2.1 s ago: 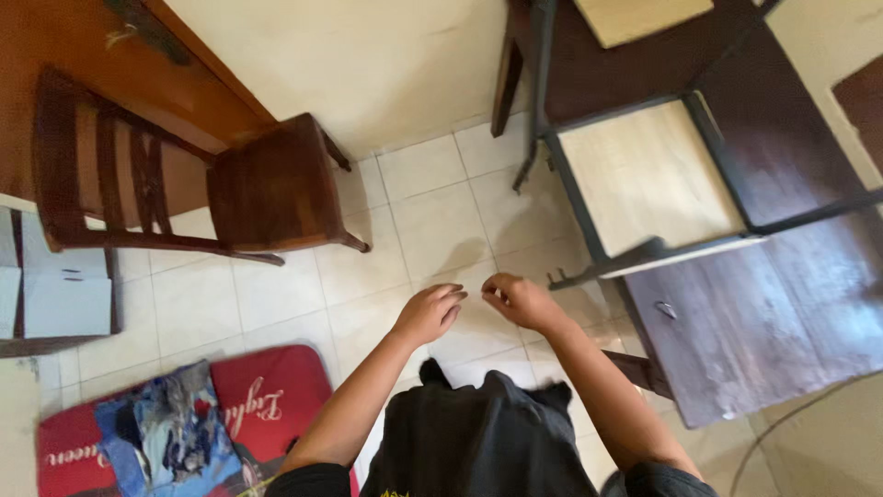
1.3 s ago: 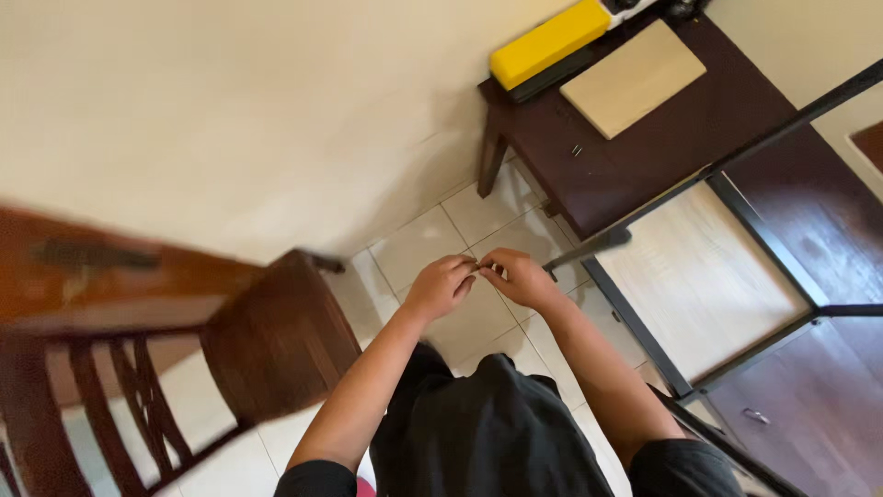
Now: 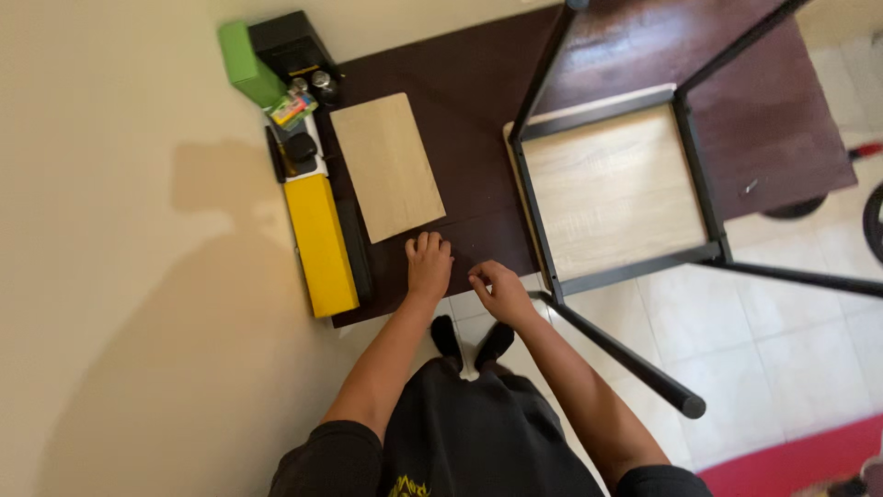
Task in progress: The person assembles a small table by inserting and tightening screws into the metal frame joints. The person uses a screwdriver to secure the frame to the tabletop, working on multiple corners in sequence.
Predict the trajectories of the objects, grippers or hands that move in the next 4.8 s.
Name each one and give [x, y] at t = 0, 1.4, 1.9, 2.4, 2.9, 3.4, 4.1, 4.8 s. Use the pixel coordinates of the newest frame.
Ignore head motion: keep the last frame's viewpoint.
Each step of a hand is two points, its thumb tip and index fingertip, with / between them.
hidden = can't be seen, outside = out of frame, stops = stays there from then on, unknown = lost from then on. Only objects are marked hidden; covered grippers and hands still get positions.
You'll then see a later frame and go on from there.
small black screw: hidden [556, 240] [573, 245] [577, 246] [577, 242] [571, 242] [573, 250] [574, 238]
left hand: [451, 259]/[446, 248] [546, 241]/[546, 241] [541, 255]/[559, 230] [547, 243]/[560, 235] [547, 239]/[558, 235] [548, 239]/[558, 237] [540, 229]/[556, 218] [547, 241]/[558, 225]
right hand: [472, 278]/[473, 275] [568, 245]/[566, 240] [581, 244]/[577, 240] [585, 246]/[586, 240] [584, 243]/[586, 239] [579, 244]/[579, 241] [579, 253]/[579, 248] [577, 240]/[576, 230]

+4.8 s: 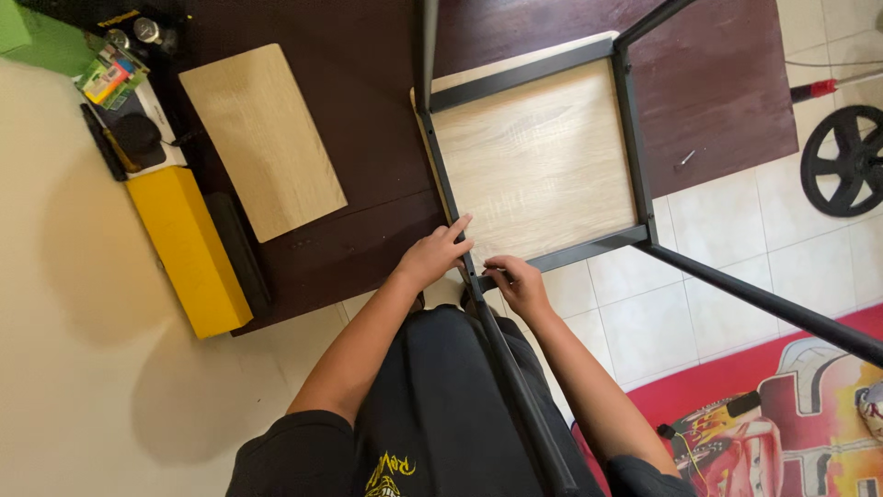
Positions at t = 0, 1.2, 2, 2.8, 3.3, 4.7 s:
left hand: [459, 268]/[469, 247] [462, 264]/[469, 245] [461, 264]/[470, 244] [456, 264]/[470, 245] [456, 263]/[468, 243] [449, 250]/[464, 243]
right hand: [489, 271]/[488, 260] [496, 270]/[496, 260] [482, 276]/[479, 267] [474, 277]/[475, 273] stops

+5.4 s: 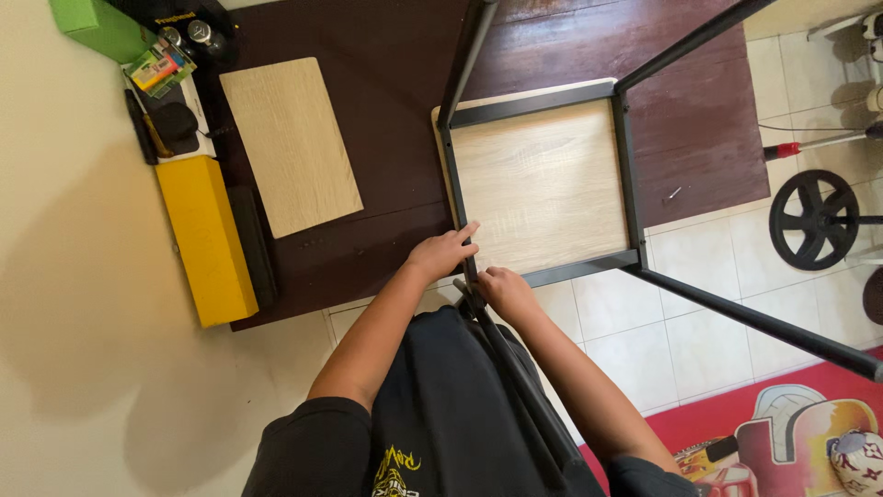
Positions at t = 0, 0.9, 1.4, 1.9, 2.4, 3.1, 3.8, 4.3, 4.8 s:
black metal table frame: [542, 189] [535, 184] [537, 182] [537, 184] [540, 183] [541, 185] [545, 181] [556, 182] [559, 179]
left hand: [454, 257]/[470, 253] [458, 270]/[471, 249] [458, 267]/[471, 248] [457, 269]/[470, 249] [461, 274]/[469, 247] [463, 271]/[467, 251] [464, 261]/[465, 245] [489, 282]/[483, 276] [490, 283]/[490, 277]
right hand: [475, 287]/[479, 279] [467, 282]/[476, 278] [475, 284]/[472, 276] [468, 282]/[477, 280] [466, 284]/[472, 278] [462, 287]/[470, 275] [493, 298]/[489, 278] [501, 296]/[494, 277] [505, 296]/[497, 274]

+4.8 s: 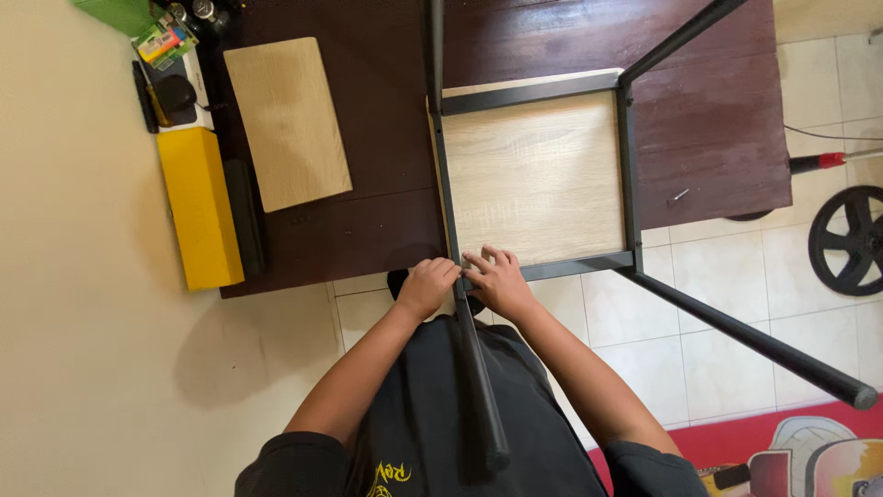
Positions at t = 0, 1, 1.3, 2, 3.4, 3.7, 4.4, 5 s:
left hand: [455, 279]/[457, 273] [448, 275]/[448, 271] [435, 268]/[437, 267] [445, 272]/[443, 267] [461, 284]/[446, 277] [459, 279]/[443, 283] [467, 286]/[453, 280] [467, 277]/[453, 281]
right hand: [472, 295]/[466, 272] [483, 295]/[474, 276] [479, 297]/[474, 273] [480, 298]/[476, 274] [475, 297]/[476, 260] [506, 291]/[522, 255] [482, 294]/[492, 260] [467, 291]/[471, 252]

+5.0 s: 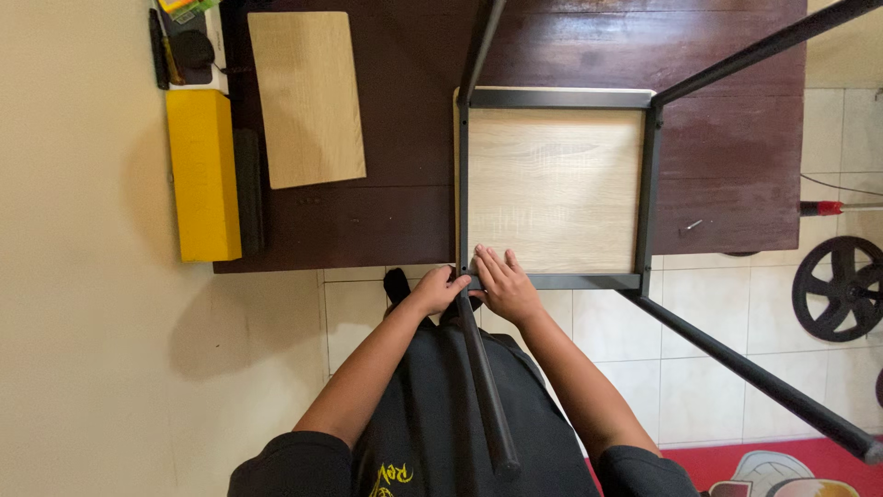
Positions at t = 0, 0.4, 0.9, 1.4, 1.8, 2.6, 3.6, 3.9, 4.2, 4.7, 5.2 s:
small silver hex key: hidden [450, 269] [465, 264] [463, 272] [463, 281] [461, 280] [465, 277] [466, 277] hidden hidden hidden
left hand: [470, 280]/[454, 282] [442, 264]/[441, 266] [462, 268]/[467, 260] [462, 287]/[465, 274] [463, 284]/[460, 279] [461, 285]/[459, 279] [466, 292]/[459, 276] [457, 297]/[466, 279] [462, 290]/[463, 282] [462, 290]/[460, 286] [458, 291]/[452, 280]
right hand: [470, 295]/[478, 256] [469, 296]/[477, 259] [468, 299]/[476, 259] [467, 302]/[475, 263] [466, 303]/[473, 264] [464, 305]/[473, 269] stops

